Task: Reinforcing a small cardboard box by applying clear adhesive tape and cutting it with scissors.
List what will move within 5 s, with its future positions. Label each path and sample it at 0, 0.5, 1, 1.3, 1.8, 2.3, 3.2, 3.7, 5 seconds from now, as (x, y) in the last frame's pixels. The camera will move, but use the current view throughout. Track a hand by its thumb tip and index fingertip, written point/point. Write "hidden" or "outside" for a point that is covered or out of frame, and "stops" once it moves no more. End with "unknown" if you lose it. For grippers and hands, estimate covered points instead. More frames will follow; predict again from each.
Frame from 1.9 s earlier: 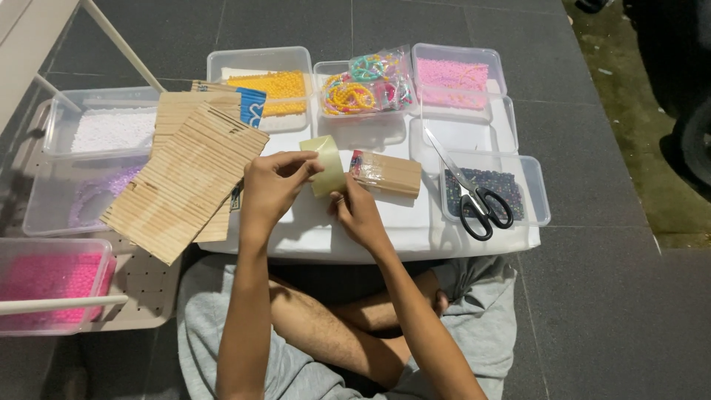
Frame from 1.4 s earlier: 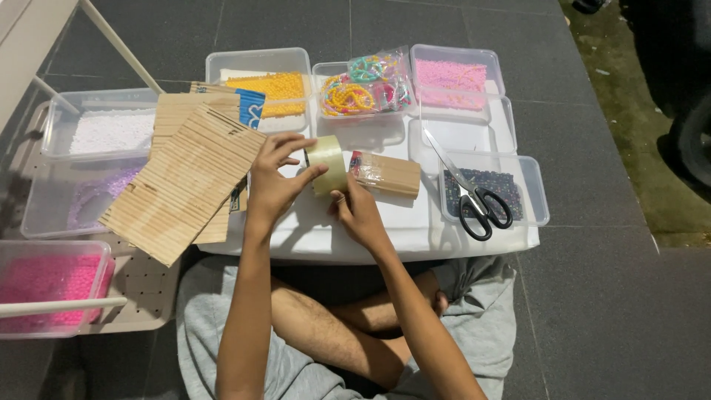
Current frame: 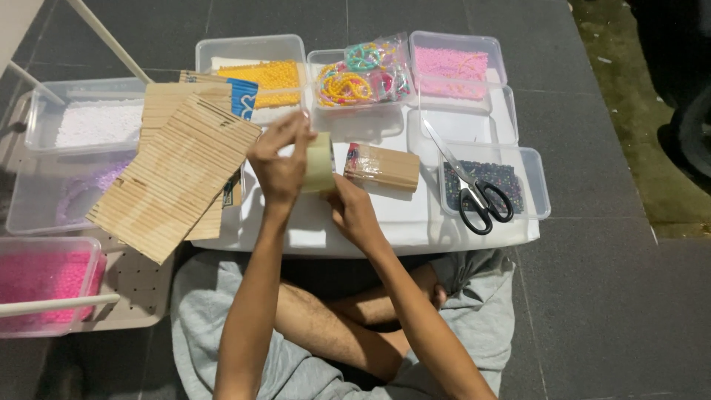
roll of clear adhesive tape: (317, 162) (319, 162) (319, 164) (323, 156) (326, 157) (329, 158) (332, 165) stops
left hand: (308, 124)/(313, 126) (316, 132)/(322, 117) (317, 145)/(325, 130) (326, 138)/(331, 135) (331, 135)/(328, 133) (335, 142)/(333, 143) (339, 135)/(339, 135) (339, 128)/(338, 129) (340, 133)/(336, 129)
right hand: (326, 195)/(323, 186) (332, 197)/(324, 188) (332, 199)/(324, 190) (334, 193)/(323, 175) (326, 194)/(325, 173) (326, 194)/(331, 176) (333, 190)/(341, 159) (373, 226)/(371, 198) (456, 219)/(478, 160)

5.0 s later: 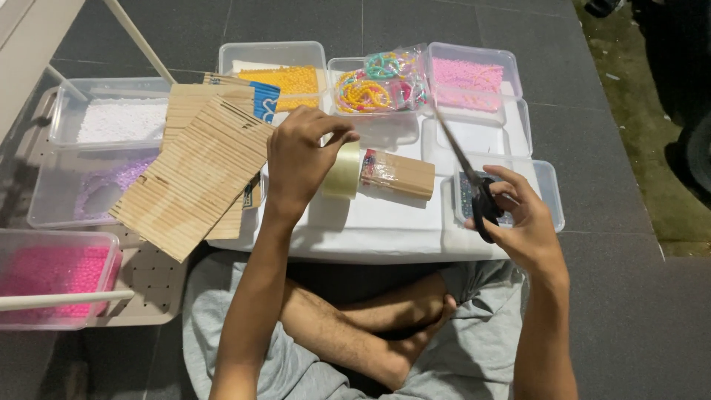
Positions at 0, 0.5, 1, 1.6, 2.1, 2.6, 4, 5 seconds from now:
roll of clear adhesive tape: (342, 170) (339, 172) (339, 172) (337, 172) (334, 177) (333, 158) (355, 149) (305, 143)
black-handled scissors: (472, 180) (431, 166) (410, 158) (406, 161) (397, 155) (399, 149) (435, 177) (490, 163)
left hand: (354, 136)/(350, 132) (352, 134)/(351, 133) (348, 134)/(349, 132) (355, 134)/(349, 130) (355, 133)/(349, 137) (344, 126)/(337, 129) (374, 184)/(354, 125) (342, 171)/(314, 130)
right hand: (464, 224)/(487, 167) (437, 215)/(449, 153) (412, 204)/(417, 143) (427, 183)/(414, 148) (410, 189)/(408, 147) (423, 169)/(405, 141) (432, 213)/(443, 174) (483, 196)/(499, 168)

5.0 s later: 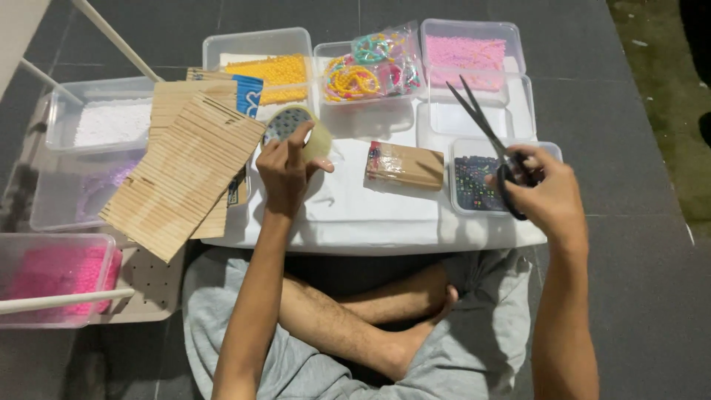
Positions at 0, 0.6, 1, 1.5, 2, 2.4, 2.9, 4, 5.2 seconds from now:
roll of clear adhesive tape: (298, 136) (298, 145) (298, 145) (298, 145) (298, 145) (298, 145) (298, 145) (297, 142) (308, 158)
black-handled scissors: (497, 148) (485, 155) (479, 157) (490, 162) stops
left hand: (338, 162)/(307, 121) (340, 186)/(323, 132) (385, 177)/(379, 170) (389, 193)/(376, 177) (390, 180)/(367, 195) (378, 171)/(379, 165) (377, 173)/(377, 170) (321, 159)/(330, 127) (321, 168)/(312, 161)
right hand: (489, 184)/(508, 153) (481, 188)/(509, 163) (470, 173)/(481, 157) (387, 181)/(384, 173) (404, 133)/(404, 133) (382, 141)/(380, 139) (378, 147)/(381, 144) (386, 133)/(378, 128) (361, 149)/(373, 121)

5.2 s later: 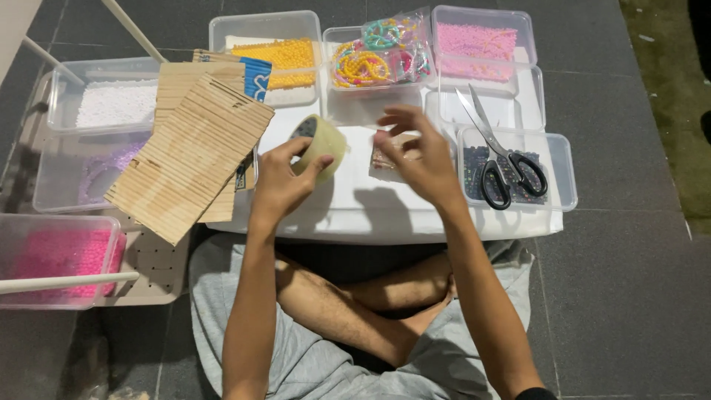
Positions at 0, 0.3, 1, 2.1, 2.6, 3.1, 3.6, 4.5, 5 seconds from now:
roll of clear adhesive tape: (318, 147) (340, 149) (352, 164) (358, 151) (358, 156) (357, 160) (357, 167) (364, 150) (368, 147)
left hand: (331, 157)/(321, 151) (346, 155)/(344, 150) (358, 167)/(355, 171) (363, 153)/(360, 137) (352, 169)/(359, 156) (356, 146)/(367, 146) (376, 136)/(366, 134) (374, 144)/(371, 144) (380, 124)/(376, 124)
right hand: (372, 138)/(384, 109) (344, 160)/(352, 128) (363, 120)/(360, 128) (357, 145)/(355, 144) (349, 181)/(382, 140) (350, 193)/(351, 182) (354, 194)/(356, 181) (372, 190)/(385, 157) (500, 191)/(514, 173)

